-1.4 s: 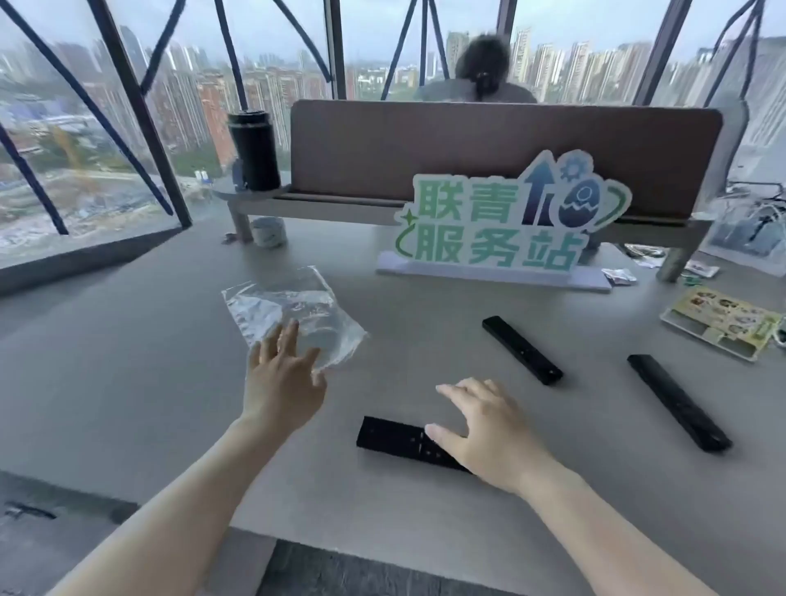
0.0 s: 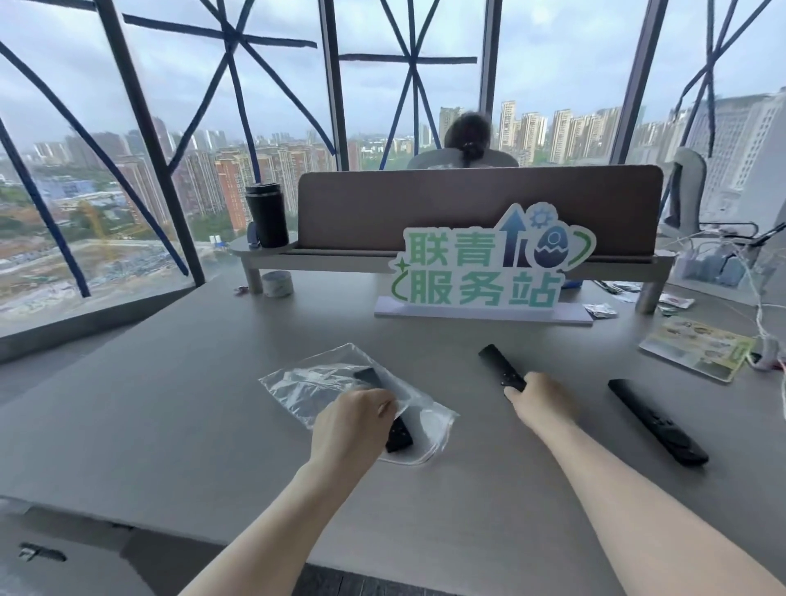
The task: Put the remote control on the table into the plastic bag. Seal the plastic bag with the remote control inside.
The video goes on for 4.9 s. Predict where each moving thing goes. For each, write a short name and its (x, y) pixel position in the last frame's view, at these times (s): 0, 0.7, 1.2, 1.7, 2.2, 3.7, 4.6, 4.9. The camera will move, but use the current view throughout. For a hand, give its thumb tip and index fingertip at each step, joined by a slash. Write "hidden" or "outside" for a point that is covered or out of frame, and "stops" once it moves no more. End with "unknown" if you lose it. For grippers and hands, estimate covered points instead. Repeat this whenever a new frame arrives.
clear plastic zip bag: (359, 403) (455, 420) (456, 428) (449, 431) (442, 439) (558, 403) (562, 426) (574, 433)
black remote control: (383, 409) (383, 409) (383, 409) (383, 409) (383, 409) (583, 530) outside outside
black remote control: (510, 375) (527, 422) (497, 447) (497, 447) (497, 447) (585, 491) (563, 552) (574, 561)
long black remote control: (658, 421) (658, 421) (660, 424) (631, 481) (416, 437) (485, 470) (452, 487) (472, 467)
left hand: (394, 396)/(380, 418) (534, 364)/(532, 376) (492, 427)/(486, 443) (496, 411)/(486, 427) (469, 425)/(472, 421) (496, 291)/(498, 298) (520, 248)/(532, 259) (522, 258)/(529, 266)
right hand: (512, 390)/(526, 400) (543, 417)/(543, 442) (673, 430)/(679, 433) (661, 484)/(653, 515) (542, 460)/(551, 450) (683, 228)/(670, 230) (537, 246)/(552, 269) (533, 268)/(521, 268)

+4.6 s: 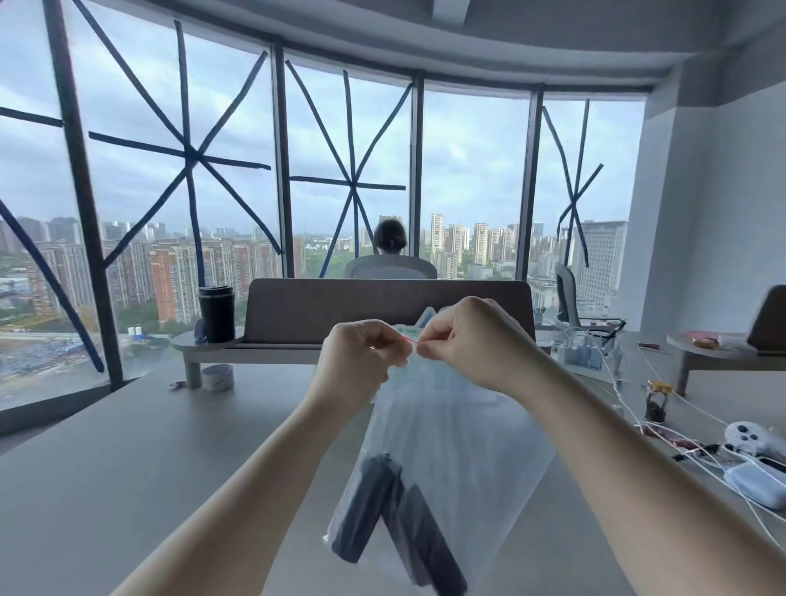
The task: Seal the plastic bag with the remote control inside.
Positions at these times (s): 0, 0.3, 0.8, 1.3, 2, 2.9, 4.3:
clear plastic zip bag: (440, 465) (446, 468) (424, 470) (421, 460) (401, 454) (382, 443) (238, 433)
black remote control: (405, 531) (416, 524) (395, 541) (394, 519) (376, 509) (363, 506) (244, 420)
black remote control: (432, 541) (437, 544) (428, 550) (421, 527) (405, 526) (394, 510) (258, 417)
long black remote control: (364, 509) (377, 492) (356, 527) (360, 515) (339, 497) (327, 500) (239, 426)
left hand: (406, 346)/(410, 353) (407, 352)/(410, 357) (395, 354)/(401, 365) (386, 354)/(392, 368) (354, 354)/(358, 362) (317, 356)/(320, 356) (166, 460)/(170, 459)
right hand: (414, 344)/(421, 358) (407, 358)/(406, 358) (406, 350)/(409, 359) (403, 353)/(406, 361) (430, 379)/(440, 386) (448, 374)/(455, 385) (257, 462)/(257, 470)

